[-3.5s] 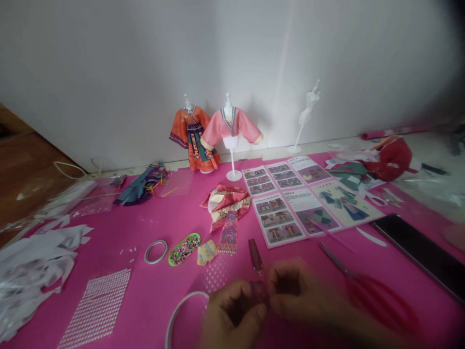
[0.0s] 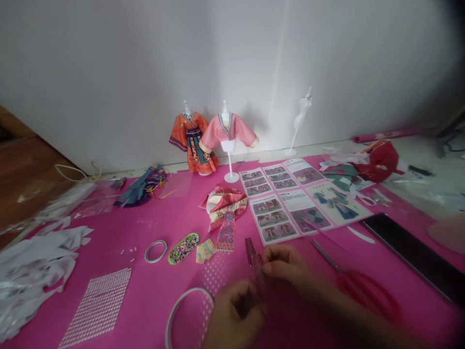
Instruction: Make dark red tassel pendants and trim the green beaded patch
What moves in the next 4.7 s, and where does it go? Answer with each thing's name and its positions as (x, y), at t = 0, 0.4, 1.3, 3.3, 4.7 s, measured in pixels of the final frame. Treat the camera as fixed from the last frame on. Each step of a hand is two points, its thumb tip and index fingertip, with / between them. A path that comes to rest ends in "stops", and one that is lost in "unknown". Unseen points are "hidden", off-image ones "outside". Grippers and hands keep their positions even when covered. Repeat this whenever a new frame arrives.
dark red fabric pendant: (260, 277) (260, 279) (256, 277) (272, 273) (271, 287)
large white tape roll: (190, 321) (190, 321) (190, 321) (190, 321) (235, 281)
left hand: (264, 309)/(256, 315) (263, 307)/(256, 316) (259, 305)/(259, 308) outside (239, 287)/(232, 303)
right hand: (260, 268)/(267, 272) (258, 265)/(267, 270) (257, 275)/(257, 268) (282, 265)/(273, 266) (261, 268)/(258, 272)

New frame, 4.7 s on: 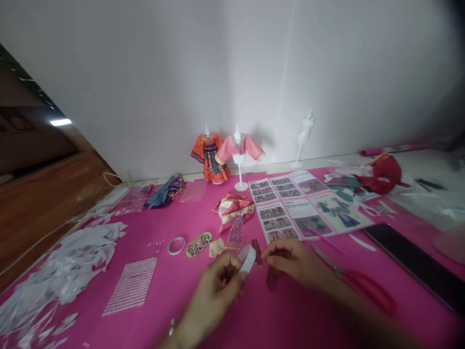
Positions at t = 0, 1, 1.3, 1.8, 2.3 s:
large white tape roll: (242, 267) (242, 292) (245, 299) (245, 298) (241, 299)
left hand: (246, 270)/(239, 282) (249, 297)/(241, 299) (251, 310)/(244, 303) (249, 308)/(255, 285) (251, 296)/(253, 282)
right hand: (264, 259)/(262, 264) (257, 276)/(260, 280) (259, 282)/(263, 283) (259, 278)/(266, 282) (275, 242)/(274, 247)

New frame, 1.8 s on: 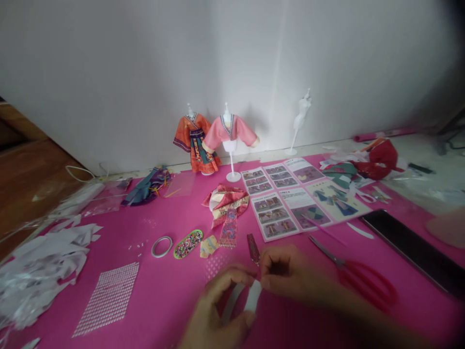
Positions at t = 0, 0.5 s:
large white tape roll: (242, 305) (237, 316)
right hand: (258, 282)/(265, 285) (275, 243)/(274, 249)

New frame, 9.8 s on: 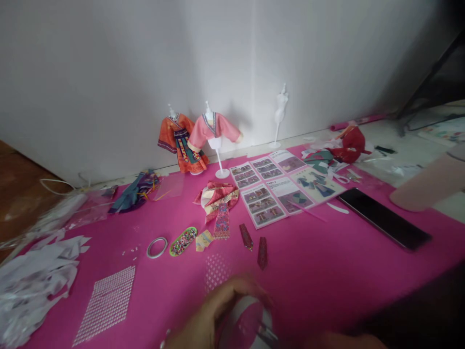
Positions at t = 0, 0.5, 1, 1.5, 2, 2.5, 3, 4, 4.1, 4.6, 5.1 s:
large white tape roll: (246, 326) (236, 296) (230, 290) hidden hidden hidden hidden hidden hidden (226, 282) (226, 282)
red-handled scissors: hidden hidden hidden (310, 325) (304, 321) (302, 318) (299, 315) (307, 312) (308, 312) (310, 315) (316, 315)
small white piece of tape: hidden hidden hidden (269, 308) hidden hidden hidden (259, 295) (258, 295) (255, 294) (253, 291)
left hand: outside/(254, 301) (236, 313)/(246, 270) (245, 292)/(251, 285) (252, 305)/(259, 311) (253, 299)/(258, 307) (252, 296)/(257, 305) (249, 292)/(256, 302) (245, 286)/(252, 299) (244, 286)/(251, 299) (242, 289)/(246, 297) (243, 287)/(245, 294)

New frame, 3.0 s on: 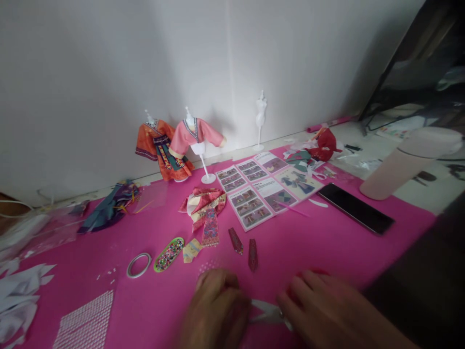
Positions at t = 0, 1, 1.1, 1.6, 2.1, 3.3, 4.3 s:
red-handled scissors: (291, 314) (298, 309) (298, 309) (301, 312) (306, 311) (300, 321) (300, 323)
left hand: (241, 299)/(248, 309) (237, 294)/(244, 306) (236, 293)/(243, 306) (234, 298)/(238, 305) (235, 295)/(236, 302) (248, 306)/(248, 317) (250, 308)/(250, 318)
right hand: (313, 306)/(295, 316) (317, 299)/(304, 311) (318, 298)/(304, 310) (318, 300)/(305, 313) (314, 302)/(303, 309) (316, 312)/(304, 319) (319, 314)/(303, 321)

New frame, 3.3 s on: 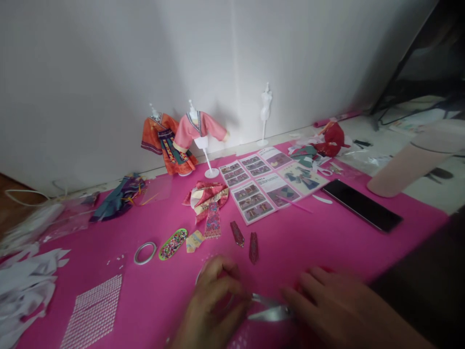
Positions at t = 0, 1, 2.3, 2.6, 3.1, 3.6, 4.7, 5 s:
red-handled scissors: (296, 310) (297, 312) (295, 313) (293, 313) (292, 312) (294, 313) (315, 261) (321, 248)
left hand: (246, 294)/(246, 304) (249, 296)/(248, 305) (251, 302)/(254, 307) (250, 304)/(259, 305) (245, 307)/(257, 306) (247, 308)/(257, 307) (238, 327)/(238, 339) (233, 317)/(223, 319)
right hand: (313, 303)/(300, 309) (316, 305)/(300, 311) (318, 308)/(299, 312) (312, 301)/(294, 307) (311, 304)/(293, 308) (310, 303)/(294, 309) (333, 274)/(309, 256) (328, 257)/(312, 240)

